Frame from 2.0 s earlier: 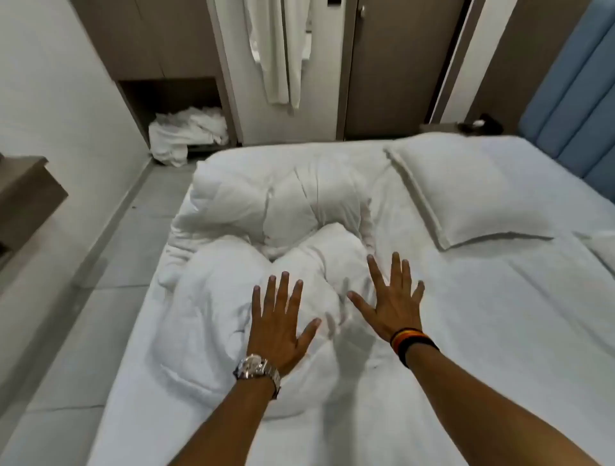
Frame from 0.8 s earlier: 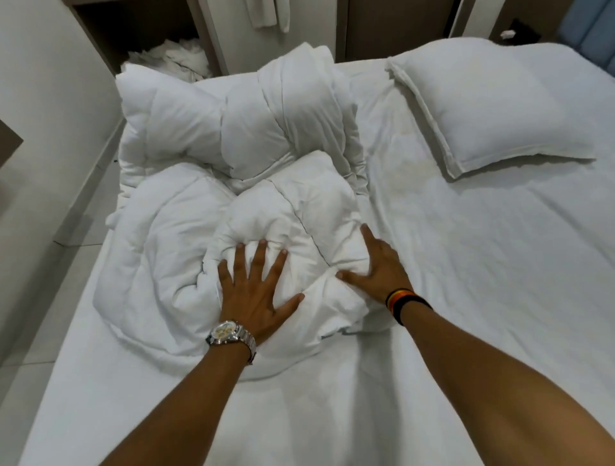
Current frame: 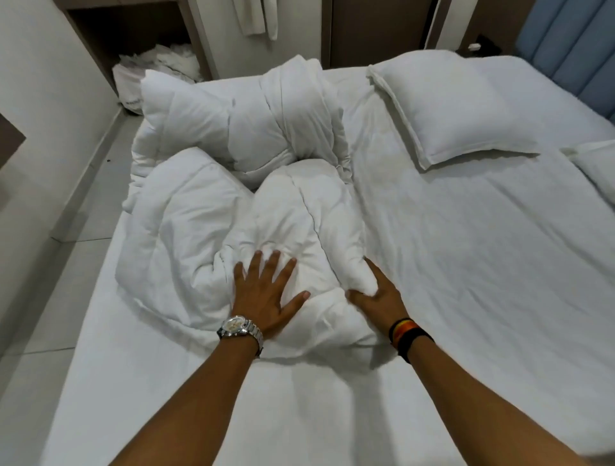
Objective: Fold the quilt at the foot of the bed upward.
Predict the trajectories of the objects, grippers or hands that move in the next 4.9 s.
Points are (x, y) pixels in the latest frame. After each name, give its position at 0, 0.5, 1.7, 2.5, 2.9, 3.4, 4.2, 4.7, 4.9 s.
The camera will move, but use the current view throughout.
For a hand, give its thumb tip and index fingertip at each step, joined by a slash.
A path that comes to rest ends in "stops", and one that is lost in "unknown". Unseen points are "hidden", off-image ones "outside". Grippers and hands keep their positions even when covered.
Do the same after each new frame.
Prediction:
white quilt: (250, 207) (250, 313) (268, 323) (208, 292) (186, 306) (209, 390) (200, 339) (239, 340) (247, 339)
left hand: (305, 290)/(292, 261) outside/(374, 415) outside (128, 400)/(107, 368) (105, 445)/(81, 415) outside outside (319, 452)/(304, 412) (322, 451)/(306, 411)
right hand: (347, 293)/(362, 258) outside outside (144, 439)/(167, 375) (130, 463)/(160, 392) outside outside/(229, 444) (370, 441)/(397, 396) (368, 444)/(395, 393)

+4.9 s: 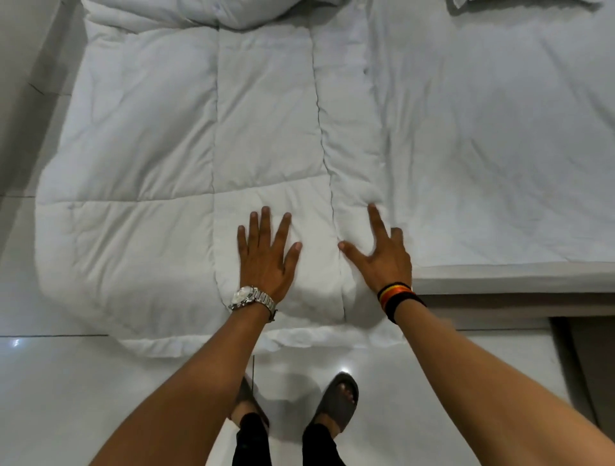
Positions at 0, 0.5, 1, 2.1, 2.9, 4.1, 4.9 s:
white quilt: (226, 120) (224, 118) (191, 77) (197, 51) (200, 31) (199, 66) (199, 66)
left hand: (295, 243)/(283, 214) (279, 250)/(268, 219) (132, 221)/(123, 191) (77, 79)/(64, 71) (226, 95)/(223, 75) (105, 136)/(107, 111) (78, 102)/(89, 75)
right hand: (338, 239)/(372, 202) (326, 258)/(359, 216) (157, 202)/(178, 169) (130, 148)/(151, 125) (287, 72)/(308, 56) (177, 120)/(214, 98) (78, 208)/(102, 182)

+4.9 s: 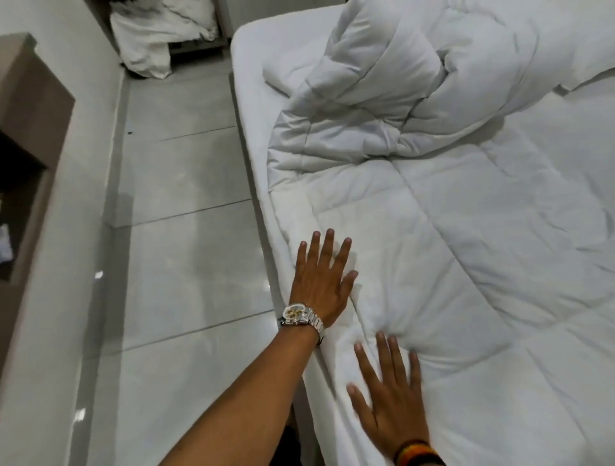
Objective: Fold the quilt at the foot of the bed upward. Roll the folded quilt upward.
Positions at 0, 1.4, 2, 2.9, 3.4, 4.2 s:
white quilt: (442, 202) (404, 99) (365, 24) (361, 105) (338, 95) (361, 114)
left hand: (351, 270)/(345, 238) (367, 3)/(371, 6) outside (296, 68)/(296, 51) (281, 58)/(286, 48) (323, 89)/(335, 79)
right hand: (352, 386)/(362, 345) (380, 50)/(413, 51) (304, 45)/(336, 40) (322, 109)/(349, 108) (290, 97)/(317, 93) (357, 93)/(378, 89)

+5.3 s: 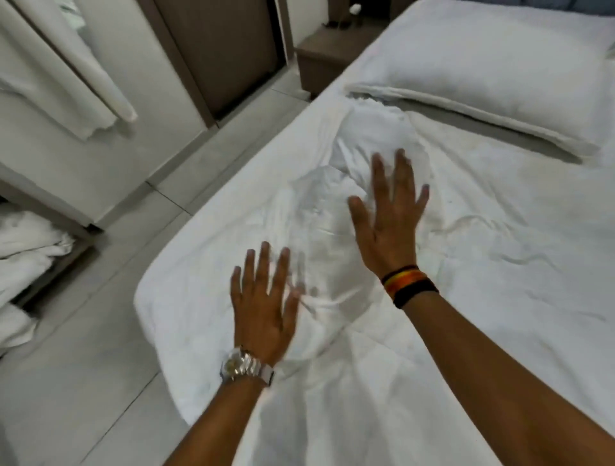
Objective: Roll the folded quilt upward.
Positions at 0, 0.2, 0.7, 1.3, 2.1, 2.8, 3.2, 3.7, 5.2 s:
white quilt: (384, 307) (343, 300) (310, 264) (265, 248) (317, 304) (230, 281) (227, 269) (258, 260) (202, 249)
left hand: (291, 285)/(281, 251) (226, 237)/(213, 212) (240, 233)/(221, 213) (191, 232)/(173, 209) (208, 280)/(206, 253) (126, 241)/(136, 227) (132, 227)/(149, 222) (159, 212)/(171, 205) (149, 209)/(157, 187)
right hand: (355, 195)/(379, 157) (251, 182)/(257, 145) (244, 215)/(276, 216) (212, 203)/(226, 182) (227, 290)/(252, 266) (152, 265)/(188, 245) (154, 211)/(186, 196) (209, 218)/(209, 186) (139, 241)/(176, 233)

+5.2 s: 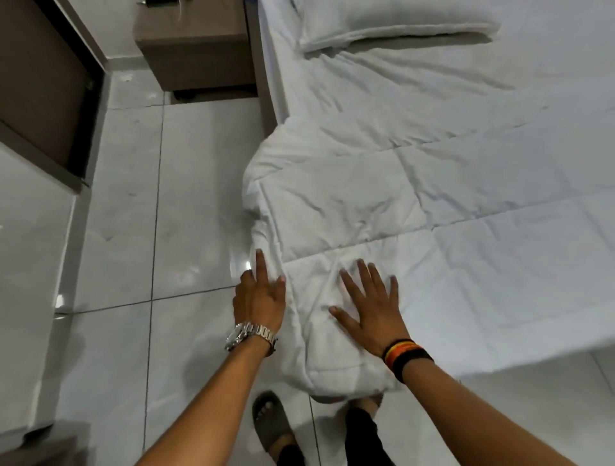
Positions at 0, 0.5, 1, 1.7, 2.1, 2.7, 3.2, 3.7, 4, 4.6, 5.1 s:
white quilt: (452, 235) (479, 239) (489, 224) (464, 205) (467, 196) (431, 198) (407, 179) (436, 199) stops
left hand: (282, 277)/(257, 250) (345, 308)/(342, 279) (333, 245)/(330, 220) (325, 141)/(324, 112) (288, 129)/(300, 116) (295, 181)/(327, 135) (258, 120)/(267, 94) (311, 196)/(333, 182) (340, 269)/(370, 258) (338, 283)/(366, 271) (336, 157)/(353, 139)
right hand: (335, 306)/(346, 269) (380, 371)/(364, 342) (351, 331)/(364, 289) (323, 208)/(353, 197) (309, 194)/(341, 195) (322, 183)/(344, 189) (305, 175)/(330, 180) (334, 268)/(364, 282) (364, 345)/(400, 375) (354, 338)/(393, 365) (354, 245)/(391, 250)

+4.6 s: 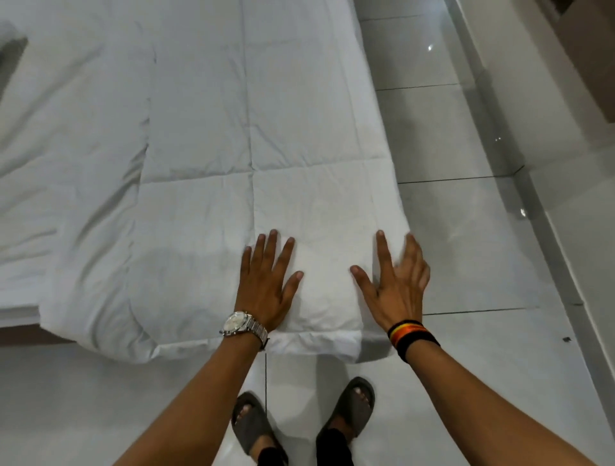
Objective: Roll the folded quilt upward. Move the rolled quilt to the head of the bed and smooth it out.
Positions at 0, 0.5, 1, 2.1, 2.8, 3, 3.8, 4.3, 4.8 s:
white quilt: (231, 144) (231, 144) (231, 144) (237, 196) (204, 120) (217, 73) (219, 51) (225, 81) (224, 75)
left hand: (298, 272)/(288, 239) (133, 246)/(113, 220) (81, 302)/(47, 283) (148, 330)/(92, 306) outside (4, 71)/(1, 55) (165, 135)/(150, 101) (163, 165)/(133, 139) (142, 119)/(126, 107)
right hand: (356, 265)/(383, 232) (258, 246)/(271, 208) (262, 261)/(286, 226) (338, 311)/(377, 286) (346, 67)/(372, 110) outside/(395, 31) (283, 137)/(314, 115) (295, 147)/(333, 119) (272, 107)/(327, 87)

